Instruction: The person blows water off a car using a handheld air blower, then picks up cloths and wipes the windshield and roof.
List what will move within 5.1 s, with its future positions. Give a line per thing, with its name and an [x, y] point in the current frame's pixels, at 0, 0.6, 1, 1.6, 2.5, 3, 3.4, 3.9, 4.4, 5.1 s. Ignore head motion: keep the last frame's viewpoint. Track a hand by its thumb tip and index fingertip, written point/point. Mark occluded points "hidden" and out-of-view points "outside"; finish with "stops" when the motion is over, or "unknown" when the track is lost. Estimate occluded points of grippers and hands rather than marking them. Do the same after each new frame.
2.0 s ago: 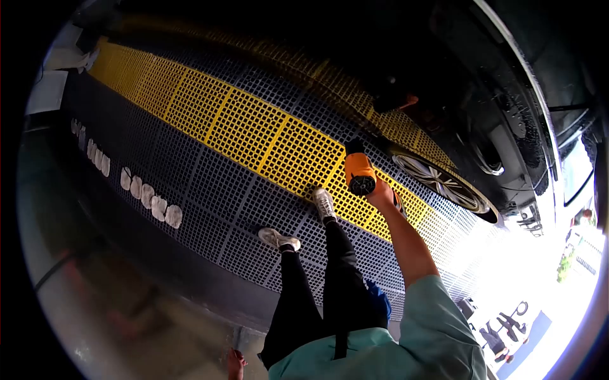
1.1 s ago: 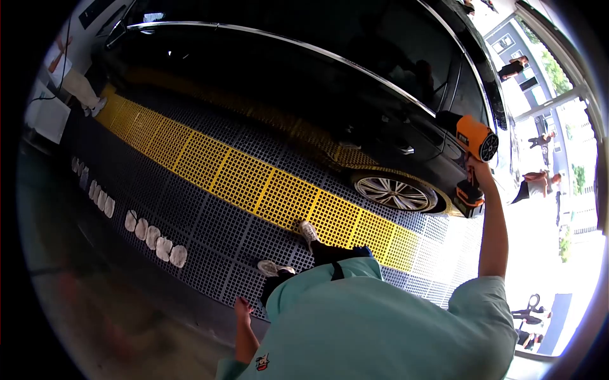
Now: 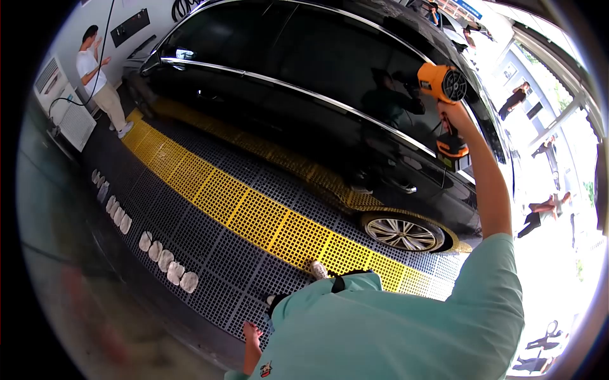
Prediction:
orange and black handheld air blower: [441, 85] [424, 41] [402, 168] [478, 107] [391, 5] outside [295, 50] [277, 88] [228, 92] [197, 84]
left hand: [243, 318]/[253, 325] [243, 337]/[254, 343] [231, 344]/[242, 350] [226, 309]/[235, 316] [235, 274]/[245, 281] [196, 265]/[204, 272] [168, 241]/[174, 247] [183, 241]/[190, 248] [175, 263]/[183, 268] [152, 227]/[157, 230]
right hand: [439, 106]/[442, 111] [426, 67]/[430, 73] [397, 187]/[398, 193] [469, 125]/[469, 128] [392, 23]/[396, 29] outside [298, 65]/[300, 67] [273, 103]/[274, 103] [228, 106]/[230, 107] [198, 93]/[199, 91]

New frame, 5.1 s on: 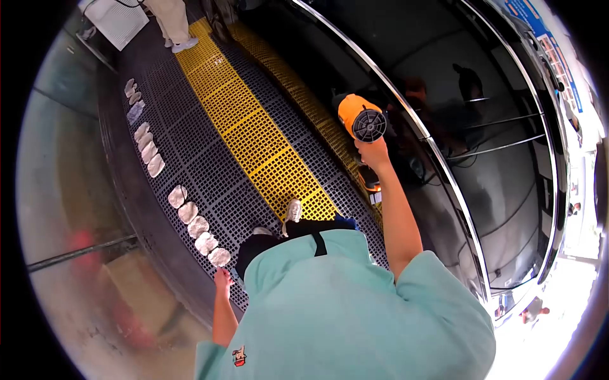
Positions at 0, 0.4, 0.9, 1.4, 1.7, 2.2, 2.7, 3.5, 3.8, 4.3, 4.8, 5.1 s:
orange and black handheld air blower: [362, 120] [367, 163] [473, 140] [457, 2] outside outside outside outside outside outside [221, 6] [249, 2]
left hand: [217, 265]/[227, 273] [214, 255]/[222, 265] [200, 220]/[206, 230] [200, 241]/[209, 250] [199, 245]/[208, 254] [194, 259]/[204, 268] [171, 261]/[181, 268] [152, 205]/[159, 212] [148, 196]/[154, 203] [121, 158]/[124, 165] [126, 136]/[127, 144] [131, 141]/[132, 150]
right hand: [358, 140]/[362, 140] [367, 182]/[369, 176] [460, 167]/[460, 166] [455, 34]/[454, 36] outside [313, 2]/[319, 5] [253, 8]/[258, 9] outside outside outside [202, 30]/[207, 30] [231, 23]/[235, 23]

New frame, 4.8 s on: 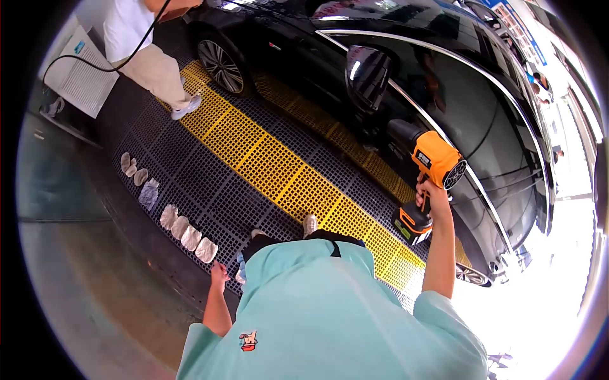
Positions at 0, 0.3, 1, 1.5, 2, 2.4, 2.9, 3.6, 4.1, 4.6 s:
orange and black handheld air blower: [437, 160] [445, 149] [441, 64] [444, 70] [420, 183] [374, 252] [356, 272] [348, 290] [358, 253] [343, 155]
left hand: [214, 259]/[224, 268] [229, 263]/[237, 273] [262, 283]/[272, 291] [257, 273]/[269, 281] [222, 265]/[232, 275] [190, 226]/[199, 236] [212, 257]/[217, 268] [220, 234]/[223, 245] [206, 237]/[210, 247] [190, 249]/[196, 259]
right hand: [421, 184]/[420, 180] [431, 169]/[429, 166] [436, 82]/[434, 82] [440, 91]/[435, 87] [411, 204]/[409, 200] [366, 265]/[366, 268] [343, 279]/[341, 282] [337, 294]/[334, 301] [345, 263]/[344, 270] [333, 171]/[335, 163]

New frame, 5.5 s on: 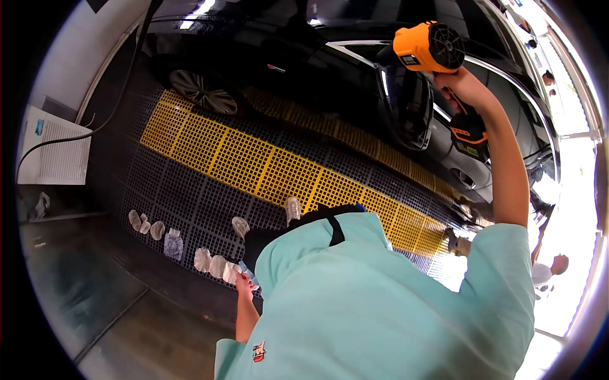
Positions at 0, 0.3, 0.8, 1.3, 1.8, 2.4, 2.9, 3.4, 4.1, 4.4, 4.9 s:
orange and black handheld air blower: [426, 50] [368, 36] [288, 122] [457, 23] outside [307, 6] outside [180, 13] [137, 63] [110, 60] [107, 56]
long black hanging hose: [129, 74] [129, 74] [129, 74] [147, 27] [108, 57] [80, 206] hidden hidden hidden hidden hidden
left hand: [234, 270]/[245, 277] [216, 271]/[225, 279] [138, 155]/[137, 155] [151, 35]/[143, 29] [116, 63]/[115, 61] [81, 228]/[88, 229] [106, 192]/[114, 193] [80, 185]/[88, 174] [91, 174]/[93, 173] [107, 209]/[110, 210] [85, 183]/[89, 184]
right hand: [437, 83]/[439, 84] [372, 68]/[376, 72] [286, 142]/[291, 137] [448, 43]/[445, 47] outside [311, 12]/[311, 10] outside [171, 27]/[177, 18] [135, 71]/[140, 64] [110, 64]/[114, 56] [104, 61]/[109, 55]

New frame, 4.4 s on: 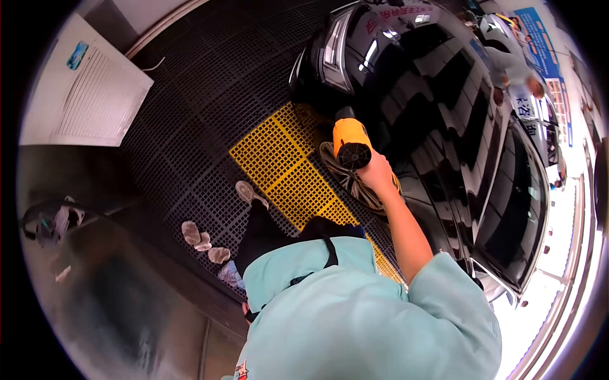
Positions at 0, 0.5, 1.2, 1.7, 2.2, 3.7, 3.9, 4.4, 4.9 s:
orange and black handheld air blower: [351, 142] [336, 110] [333, 5] [315, 2] [267, 57] [276, 56] [280, 37] outside outside
left hand: [247, 299]/[248, 297] [199, 255]/[205, 255] [155, 143]/[164, 148] [142, 67]/[146, 75] [148, 8]/[147, 20] [147, 11]/[138, 26] [143, 14]/[134, 30] [153, 5]/[143, 16] outside
right hand: [358, 166]/[364, 147] [338, 130]/[345, 121] [332, 14]/[340, 16] [311, 6]/[319, 12] [260, 62]/[273, 63] [266, 60]/[284, 63] [270, 38]/[282, 44] outside outside

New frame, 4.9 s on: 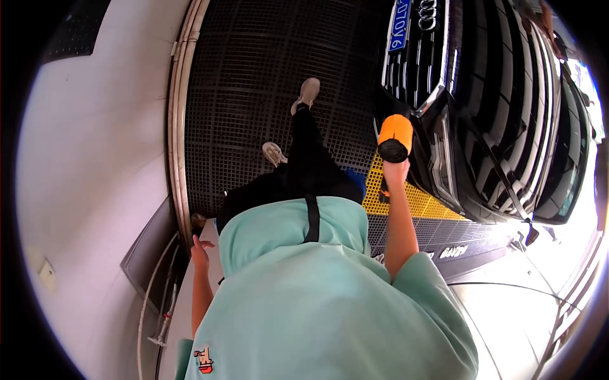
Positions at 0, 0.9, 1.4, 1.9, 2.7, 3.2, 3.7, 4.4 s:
orange and black handheld air blower: [395, 137] [410, 24] [426, 24] outside outside outside hidden hidden
left hand: [194, 234]/[212, 246] [195, 125]/[208, 153] [207, 32]/[212, 57] outside unknown
right hand: [388, 152]/[395, 149] [406, 36]/[417, 33] [420, 28]/[432, 31] outside outside outside unknown

